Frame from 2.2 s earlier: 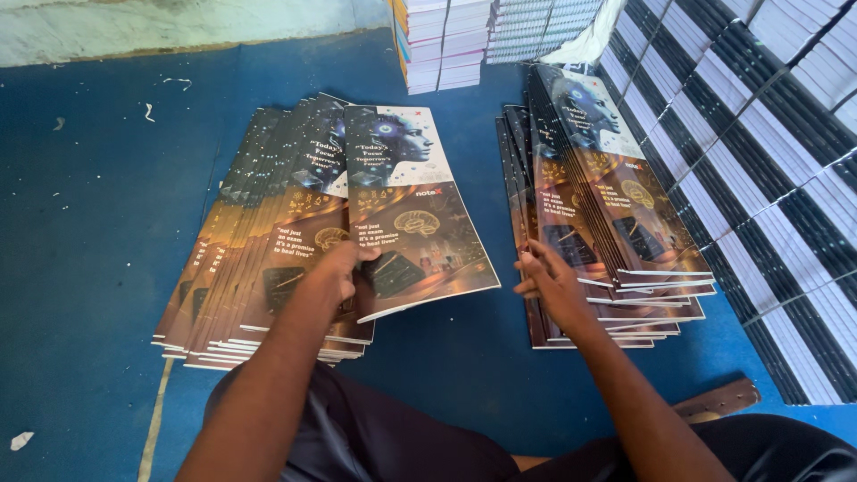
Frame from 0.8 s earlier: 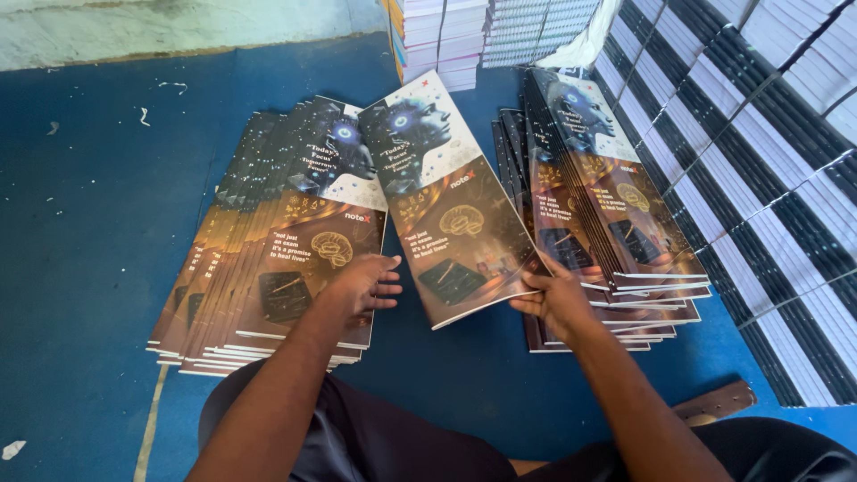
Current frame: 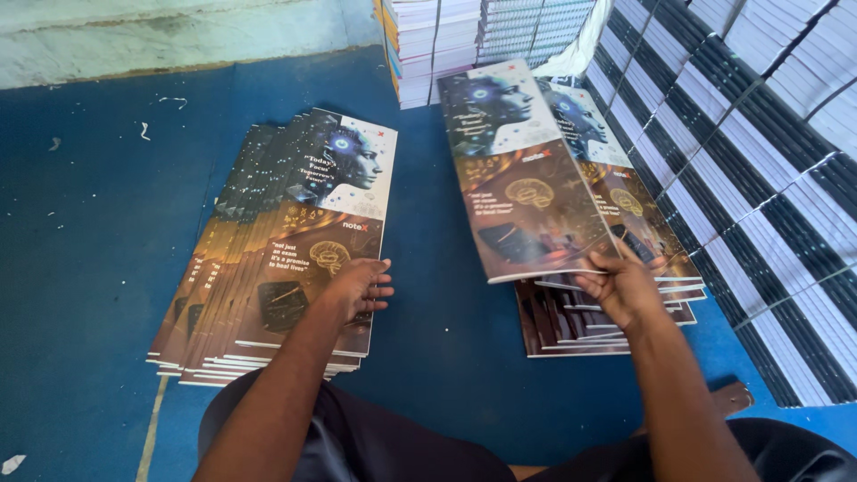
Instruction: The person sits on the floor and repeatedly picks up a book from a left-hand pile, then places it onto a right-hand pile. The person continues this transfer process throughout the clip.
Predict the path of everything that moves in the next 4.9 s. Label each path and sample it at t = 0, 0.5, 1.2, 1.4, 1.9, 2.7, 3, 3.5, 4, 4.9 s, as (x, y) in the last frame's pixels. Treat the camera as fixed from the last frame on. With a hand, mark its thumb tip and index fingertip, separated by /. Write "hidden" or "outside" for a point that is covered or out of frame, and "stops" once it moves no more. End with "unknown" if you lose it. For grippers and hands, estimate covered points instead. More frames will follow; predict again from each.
glossy notebook with robot-face cover: (520, 167) (553, 166) (581, 172) (588, 172) (604, 173) stops
glossy notebook with robot-face cover: (319, 226) (319, 226) (319, 226) (319, 226) (319, 226) (319, 226) (319, 226) (319, 226) (317, 227) (361, 217)
left hand: (388, 262)/(382, 266) (389, 264)/(384, 269) (390, 267)/(385, 271) (389, 266)/(385, 271) (389, 265)/(386, 269) (387, 263)/(383, 267) (383, 264)/(370, 259) (324, 271)/(297, 253) (295, 278)/(261, 261) (326, 264)/(326, 258)
right hand: (598, 255)/(602, 234) (626, 250)/(621, 245) (662, 253)/(657, 254) (666, 263)/(659, 259) (690, 258)/(678, 255) (593, 244)/(619, 215) (555, 255)/(584, 221) (541, 270)/(569, 232) (543, 269)/(572, 233) (537, 269)/(562, 238)

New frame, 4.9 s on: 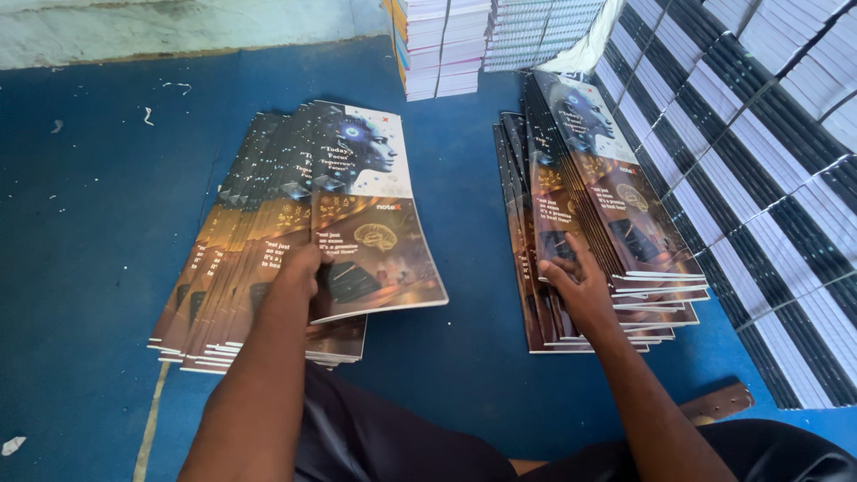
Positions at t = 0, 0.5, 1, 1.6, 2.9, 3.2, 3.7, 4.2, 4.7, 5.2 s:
glossy notebook with robot-face cover: (366, 209) (391, 204) (412, 206) (421, 207) (502, 162) (537, 159) (566, 165) (591, 167) (606, 172) (613, 170)
left hand: (330, 255)/(329, 248) (363, 250)/(366, 246) (387, 249)/(391, 242) (401, 251)/(400, 240) (400, 252)/(398, 255) stops
right hand: (544, 266)/(569, 236) (537, 262)/(556, 237) (527, 259)/(512, 252) (508, 269)/(502, 274) (578, 255)/(572, 255) (607, 251)/(599, 254) (635, 251)/(625, 251) (652, 253)/(646, 252) (674, 259)/(669, 256) (683, 263)/(683, 264)

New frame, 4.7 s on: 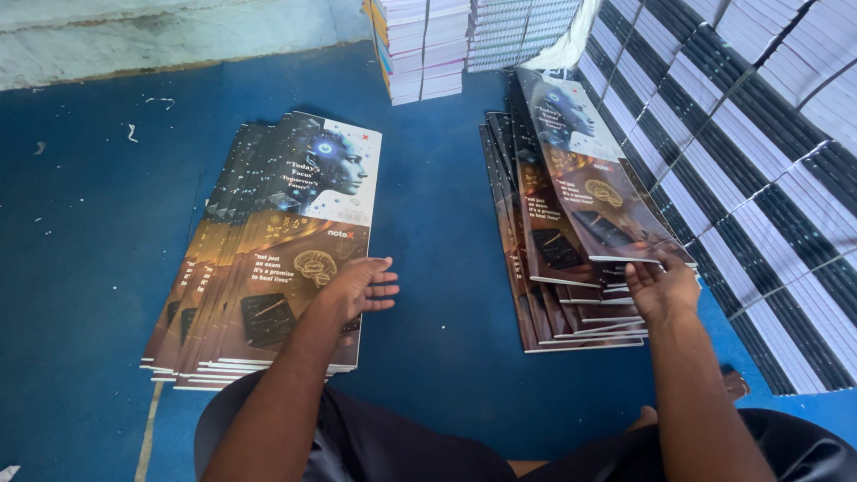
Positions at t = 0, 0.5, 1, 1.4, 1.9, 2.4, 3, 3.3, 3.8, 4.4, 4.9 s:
glossy notebook with robot-face cover: (304, 230) (304, 230) (304, 230) (304, 230) (304, 230) (304, 230) (309, 229) (314, 226) (349, 208) (385, 209) (397, 206)
left hand: (390, 259)/(387, 263) (389, 259)/(385, 262) (389, 258)/(384, 262) (386, 259)/(383, 262) (357, 256)/(353, 256) (290, 287)/(244, 259) (283, 268)/(241, 257) (275, 259)/(270, 262) (314, 244)/(316, 242) (365, 252)/(369, 248) (379, 245)/(385, 240)
right hand: (662, 253)/(658, 250) (671, 257)/(671, 258) (677, 251)/(673, 247) (660, 242)/(680, 230) (568, 251)/(593, 221) (544, 264)/(565, 230) (544, 267)/(562, 234) (543, 267)/(561, 238) (543, 264)/(555, 237) (529, 263)/(527, 254) (504, 265)/(491, 275)

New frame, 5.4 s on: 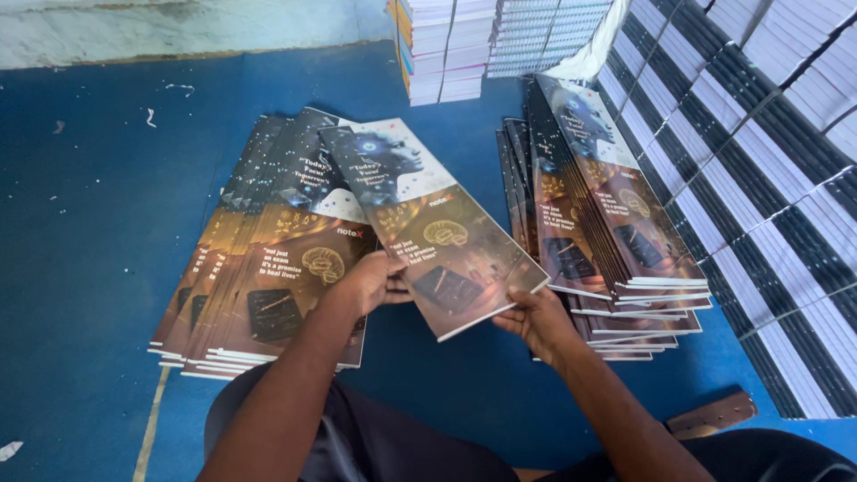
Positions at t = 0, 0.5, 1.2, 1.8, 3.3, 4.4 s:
glossy notebook with robot-face cover: (428, 216) (463, 189) (543, 156) (591, 164) (614, 189) (618, 175)
left hand: (406, 259)/(412, 260) (396, 254)/(387, 240) (389, 243)/(373, 226) (390, 242)/(374, 227) (393, 245)/(376, 233) (394, 245)/(381, 236)
right hand: (514, 289)/(512, 286) (546, 276)/(544, 275) (608, 255)/(606, 246) (649, 253)/(647, 248) (676, 293)/(684, 276) (675, 260)/(676, 257)

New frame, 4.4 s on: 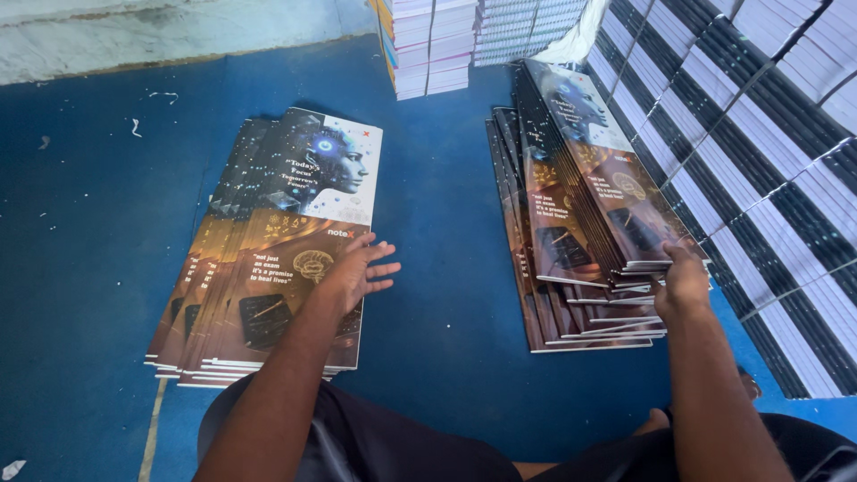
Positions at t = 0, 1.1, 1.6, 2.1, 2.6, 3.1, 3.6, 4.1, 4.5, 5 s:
glossy notebook with robot-face cover: (303, 229) (303, 229) (303, 229) (308, 227) (325, 223) (343, 214) (371, 211) (391, 213) (400, 211) (412, 211)
left hand: (386, 244)/(373, 236) (339, 251)/(336, 252) (282, 271)/(244, 256) (287, 269)/(237, 257) (280, 241)/(265, 255) (305, 255)/(303, 252) (347, 251)/(348, 247) (371, 257)/(372, 251) (385, 252)/(387, 241) (394, 255)/(399, 242)
right hand: (669, 246)/(670, 242) (581, 244)/(603, 215) (568, 248)/(591, 220) (570, 251)/(592, 226) (571, 249)/(586, 225) (566, 252)/(581, 229) (560, 253)/(572, 230) (540, 257)/(548, 241) (520, 257)/(501, 275) (511, 269)/(503, 266)

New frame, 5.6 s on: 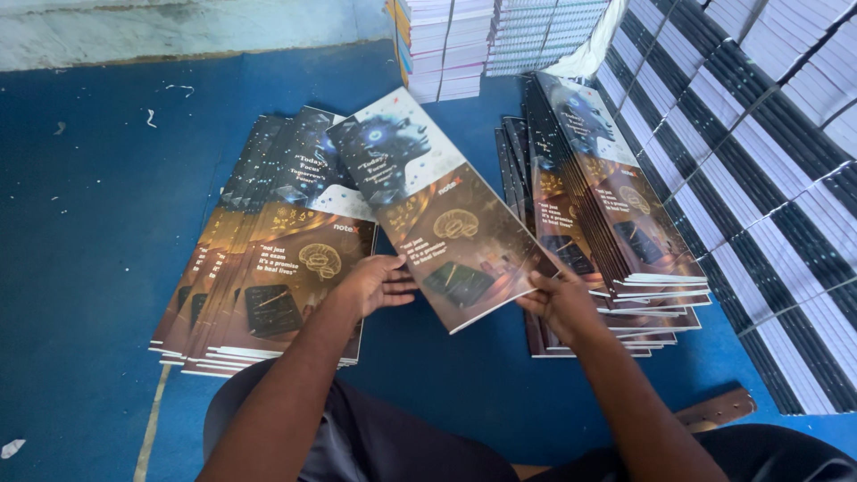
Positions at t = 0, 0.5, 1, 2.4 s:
glossy notebook with robot-face cover: (438, 201) (492, 170) (537, 157) (585, 174)
right hand: (534, 276)/(531, 258) (581, 259)/(579, 247) (614, 255)/(612, 245) (678, 263)/(668, 255)

